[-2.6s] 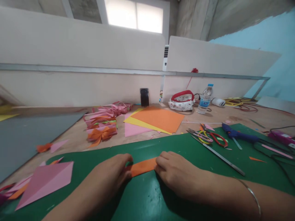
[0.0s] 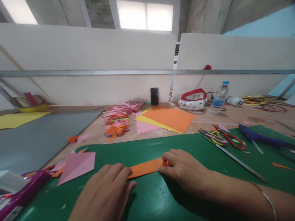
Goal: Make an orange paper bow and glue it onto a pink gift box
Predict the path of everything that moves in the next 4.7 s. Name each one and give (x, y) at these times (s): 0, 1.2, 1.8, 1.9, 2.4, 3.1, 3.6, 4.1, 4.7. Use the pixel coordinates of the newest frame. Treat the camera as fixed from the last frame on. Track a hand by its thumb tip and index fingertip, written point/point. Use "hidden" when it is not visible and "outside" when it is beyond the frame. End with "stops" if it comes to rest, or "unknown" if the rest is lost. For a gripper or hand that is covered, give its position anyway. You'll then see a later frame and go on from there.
folded orange paper strip: (145, 168) (155, 163) (158, 164) (159, 164) (160, 164) (163, 163) (164, 164) (163, 164) (154, 166)
right hand: (165, 172)/(162, 172) (166, 160)/(168, 161) (165, 162)/(167, 166) (166, 162)/(168, 164) (168, 161)/(172, 163) (172, 164)/(176, 162) (177, 160)/(181, 162) (176, 162)/(181, 161) (179, 162)/(181, 160)

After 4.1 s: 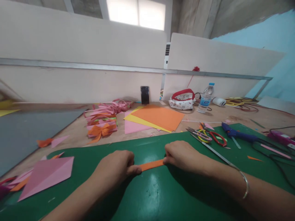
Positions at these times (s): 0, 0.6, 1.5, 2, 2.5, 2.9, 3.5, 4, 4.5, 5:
folded orange paper strip: (151, 165) (142, 168) (151, 166) (149, 168) (151, 167) (152, 167) (153, 161) (156, 152) (158, 145) (151, 159)
left hand: (140, 167)/(128, 172) (117, 173)/(106, 181) (140, 174)/(137, 178) (144, 171)/(139, 179) (140, 171)/(139, 181) (140, 174)/(140, 183) (141, 170)/(128, 180) (146, 168)/(140, 181) (127, 151)/(121, 161) (147, 160)/(146, 169)
right hand: (165, 161)/(169, 160) (168, 161)/(170, 159) (159, 173)/(157, 162) (155, 166)/(156, 169) (154, 169)/(157, 170) (159, 166)/(158, 169) (169, 160)/(170, 162) (153, 174)/(156, 167) (169, 145)/(172, 148) (162, 155)/(161, 158)

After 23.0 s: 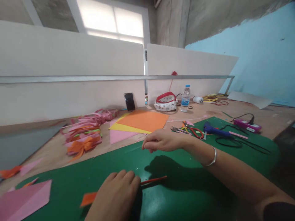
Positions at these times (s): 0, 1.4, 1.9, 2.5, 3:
folded orange paper strip: (129, 187) (137, 163) (141, 165) (136, 165) (141, 159)
right hand: (147, 149)/(144, 153) (137, 147)/(141, 159) (142, 138)/(141, 158) (147, 136)/(149, 144) (145, 133)/(152, 141)

